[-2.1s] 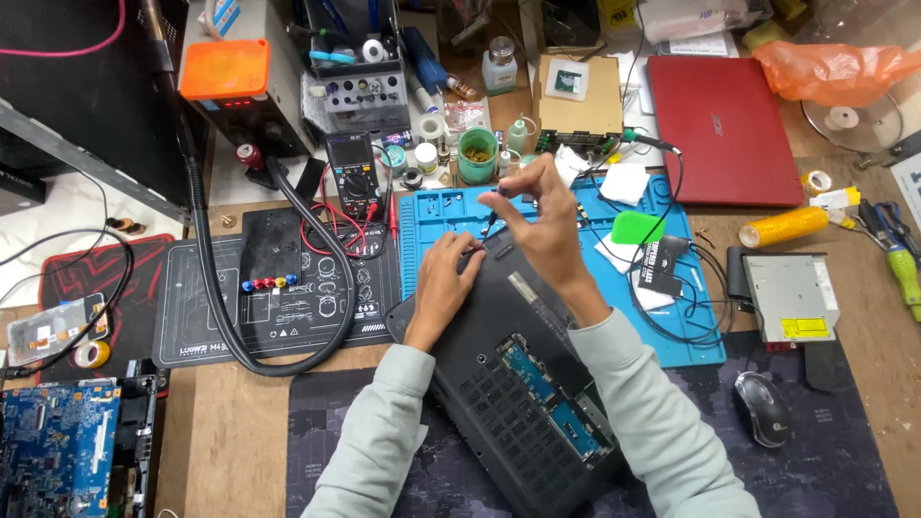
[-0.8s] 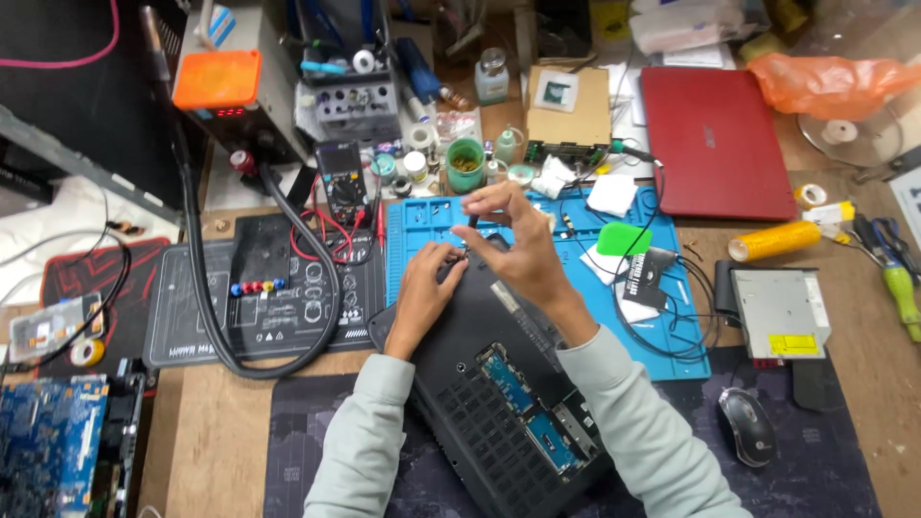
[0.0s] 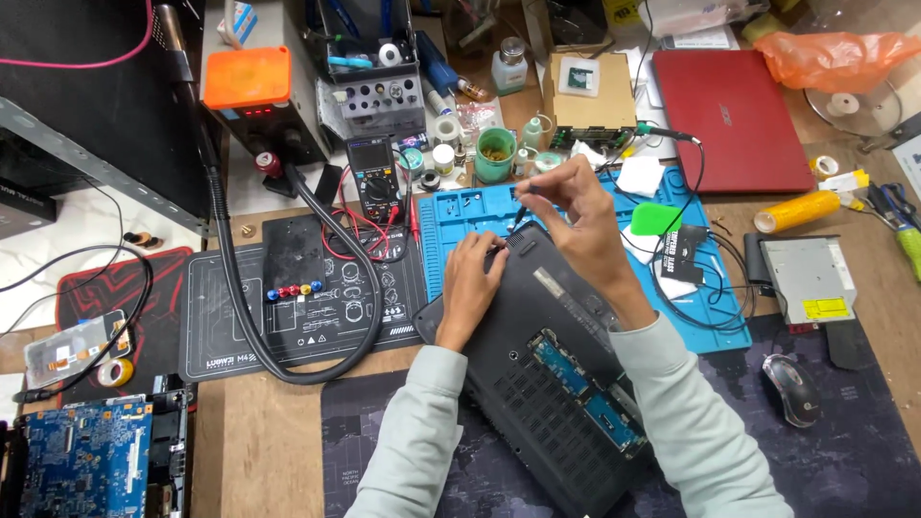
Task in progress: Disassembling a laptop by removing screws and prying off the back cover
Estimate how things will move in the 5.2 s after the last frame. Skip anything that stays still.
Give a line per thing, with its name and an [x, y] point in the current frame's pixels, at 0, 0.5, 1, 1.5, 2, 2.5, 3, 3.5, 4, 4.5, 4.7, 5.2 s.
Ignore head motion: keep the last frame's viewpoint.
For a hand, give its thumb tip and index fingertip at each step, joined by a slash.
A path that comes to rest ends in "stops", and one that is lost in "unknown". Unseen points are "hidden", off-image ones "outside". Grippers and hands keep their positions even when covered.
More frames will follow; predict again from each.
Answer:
dark precision screwdriver: [520, 214] [520, 216] [538, 219] [531, 217] [527, 215] [531, 210] [591, 202] [636, 221] [702, 287] [703, 300] [700, 304] [692, 303]
left hand: [507, 254]/[504, 247] [507, 253]/[505, 247] [508, 252]/[505, 247] [509, 252]/[505, 247] [507, 252]/[503, 247] [508, 251]/[506, 247] [498, 245]/[499, 246] [458, 206]/[454, 204] [590, 280]/[592, 274] [632, 325]/[629, 311] stops
right hand: [523, 199]/[533, 185] [507, 216]/[523, 195] [530, 209]/[538, 194] [529, 211]/[531, 191] [518, 220]/[525, 194] [527, 211]/[532, 183] [590, 202]/[616, 176] [642, 218]/[678, 194] [706, 288]/[738, 267] [709, 300]/[738, 285] [706, 307]/[739, 291] [684, 302]/[720, 286]

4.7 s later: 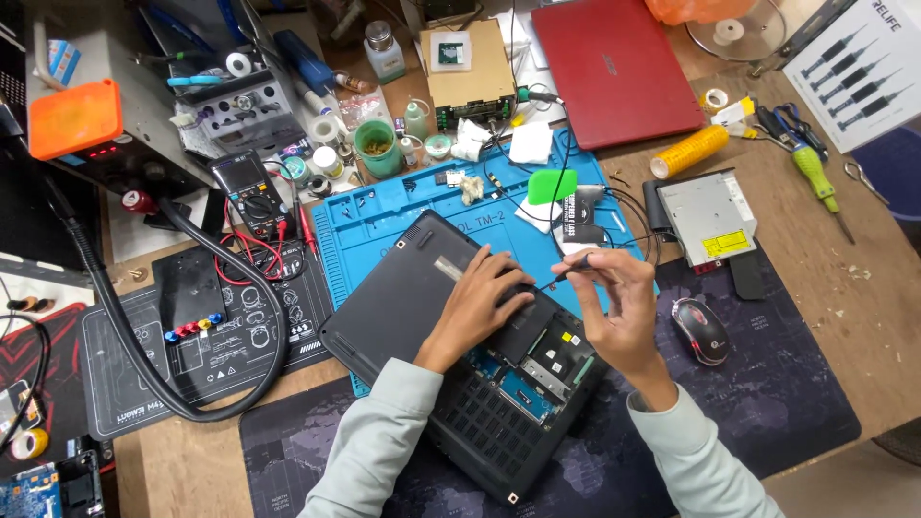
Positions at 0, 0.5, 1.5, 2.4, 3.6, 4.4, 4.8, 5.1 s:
dark precision screwdriver: [563, 275] [556, 274] [426, 182] [406, 186] [410, 175] stops
left hand: [533, 297]/[532, 284] [534, 296]/[533, 284] [435, 230]/[426, 214] [432, 231]/[422, 214] [424, 226]/[422, 213] stops
right hand: [572, 275]/[592, 256] [552, 275]/[576, 253] [432, 170]/[440, 141] [394, 166]/[403, 151] [404, 151]/[414, 139] [403, 155]/[422, 147] [398, 157]/[417, 149] [406, 152]/[412, 139]

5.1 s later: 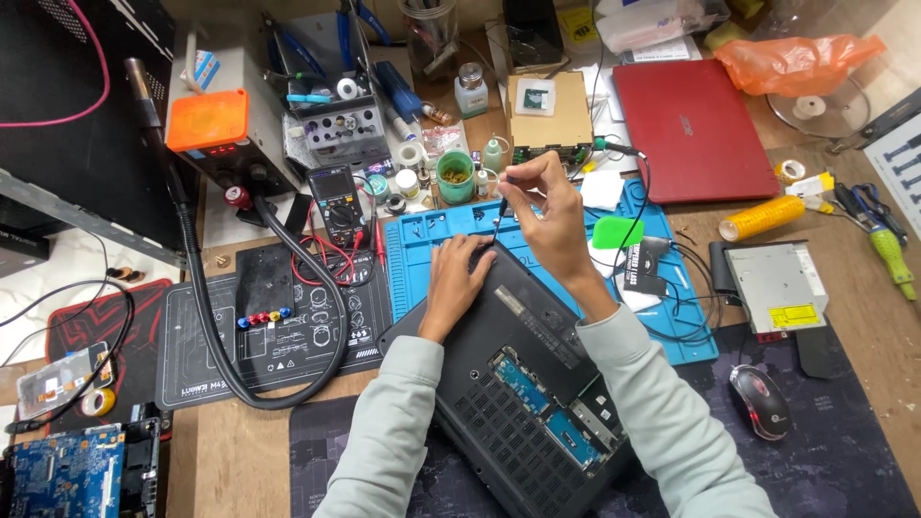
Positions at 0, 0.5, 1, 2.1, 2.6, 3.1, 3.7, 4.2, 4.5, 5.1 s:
dark precision screwdriver: [502, 206] [504, 209] [503, 208] [499, 207] [489, 218] [490, 209] [489, 215] [491, 220] [490, 221] [511, 256]
left hand: [494, 253]/[492, 241] [494, 253]/[492, 241] [493, 256]/[492, 242] [492, 254]/[491, 240] [490, 253]/[491, 243] [488, 254]/[490, 242] [489, 253]/[490, 242] [489, 253]/[490, 244] [485, 252]/[484, 247] [418, 234]/[414, 230]
right hand: [501, 185]/[509, 175] [500, 187]/[522, 175] [497, 192]/[506, 180] [503, 187]/[507, 175] [481, 198]/[496, 185] [487, 190]/[491, 177] [485, 203]/[490, 183] [493, 210]/[496, 189] [494, 210]/[504, 187] [508, 261]/[492, 244]

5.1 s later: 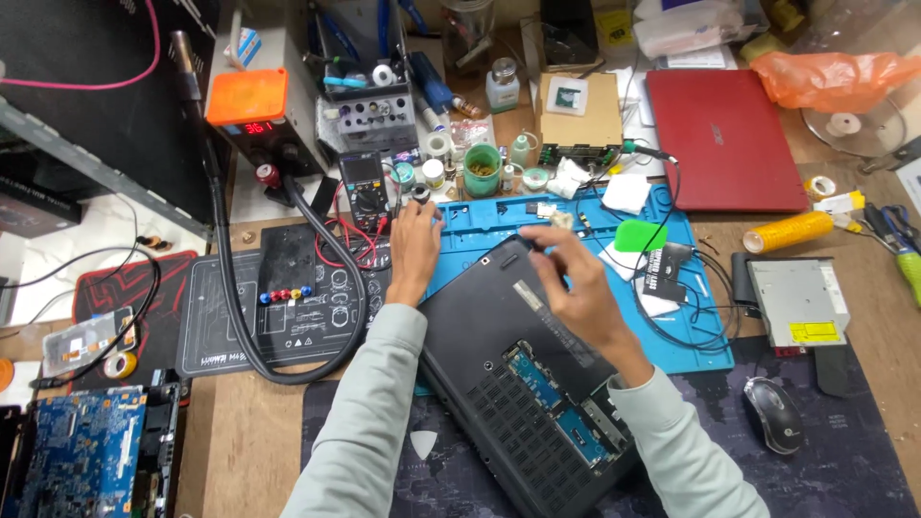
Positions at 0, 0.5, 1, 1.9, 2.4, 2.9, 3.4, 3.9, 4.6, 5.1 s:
black laptop: [525, 377] [525, 376] [523, 378] [487, 335] [482, 336] [482, 338] [481, 339] [466, 346] [464, 346] [481, 394]
dark precision screwdriver: [538, 248] [582, 298] [579, 297] [675, 296] [665, 295] [635, 302] [564, 262] [611, 279] [632, 289] [626, 307]
left hand: [442, 223]/[438, 219] [492, 268]/[477, 255] [506, 262]/[474, 264] [382, 245]/[381, 260] [371, 250]/[371, 266] [371, 252]/[371, 269] [369, 251]/[368, 270] [356, 270]/[356, 287] [351, 270]/[351, 288] [364, 345]/[365, 363]
right hand: [535, 252]/[521, 234] [567, 304]/[571, 284] [556, 308]/[572, 293] [639, 289]/[648, 299] [623, 279]/[623, 282] [597, 309]/[603, 290] [532, 281]/[547, 271] [577, 292]/[576, 290] [595, 302]/[593, 293] [588, 322]/[596, 302]

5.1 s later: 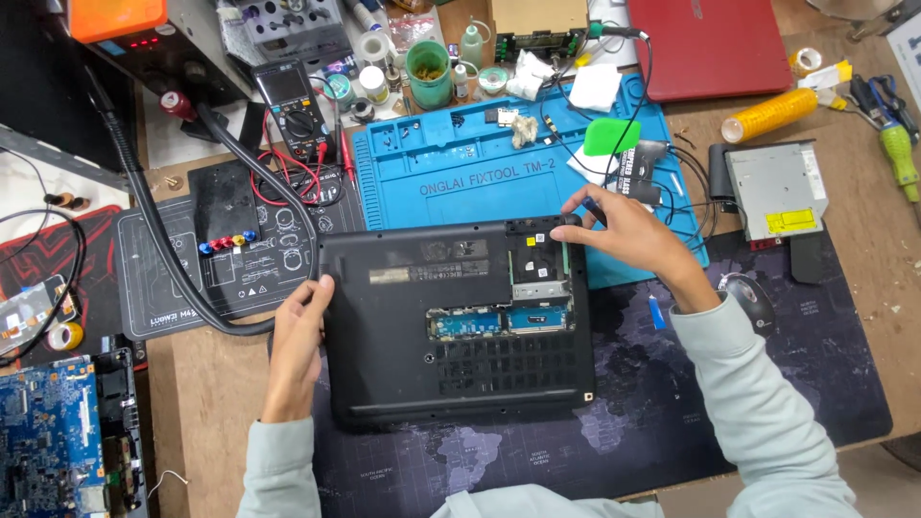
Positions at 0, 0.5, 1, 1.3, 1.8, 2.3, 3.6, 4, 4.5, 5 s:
black laptop: [455, 321] [458, 300] [464, 296] [459, 289] [466, 285] [480, 296] [475, 303] [468, 309] [457, 252] [451, 189]
dark precision screwdriver: [597, 213] [607, 176] [625, 184] [629, 174] [623, 152] [573, 125] [583, 207] [590, 210] [619, 217] [642, 209]
left hand: [326, 285]/[330, 304] [319, 283]/[324, 290] [323, 277]/[330, 289] [312, 280]/[318, 287] [329, 286]/[333, 273] [357, 326]/[368, 330] [428, 237]/[409, 220] [425, 233]/[422, 244] [370, 213]/[371, 213] [322, 194]/[329, 192]
right hand: [558, 233]/[566, 212] [564, 172]/[564, 167] [573, 181]/[571, 157] [570, 175]/[570, 145] [570, 158]/[567, 131] [527, 141]/[526, 141] [554, 220]/[565, 207] [551, 225]/[562, 209] [566, 207]/[572, 185] [586, 200]/[569, 164]

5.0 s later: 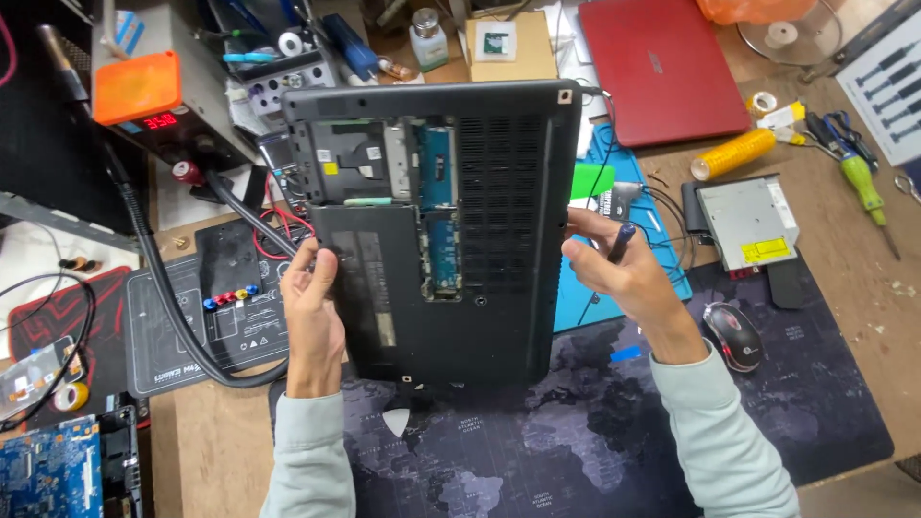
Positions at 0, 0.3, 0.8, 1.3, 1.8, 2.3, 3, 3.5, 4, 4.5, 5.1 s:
black laptop: [439, 242] [442, 240] [441, 264] [448, 268] [464, 276] [462, 293] [486, 329] stops
dark precision screwdriver: [616, 253] [629, 258] [631, 272] [636, 266] [639, 256] [614, 250] [553, 257] [553, 257] [575, 242] [425, 216] [362, 208]
left hand: [319, 252]/[326, 249] [321, 246]/[333, 244] [321, 280]/[328, 271] [334, 294]/[337, 283] [357, 308]/[354, 301] [365, 293]/[366, 294] [410, 317]/[391, 359] [412, 320]/[376, 353] [388, 312]/[365, 341] [367, 224]/[370, 229] [359, 240]/[367, 235]
right hand: [564, 247]/[545, 215] [575, 251]/[556, 217] [571, 279]/[555, 244] [579, 273]/[559, 236] [585, 267]/[565, 227] [566, 256]/[562, 227] [540, 261]/[543, 250] [528, 265]/[551, 251] [558, 261]/[558, 252] [416, 222]/[399, 191] [359, 212]/[366, 183]

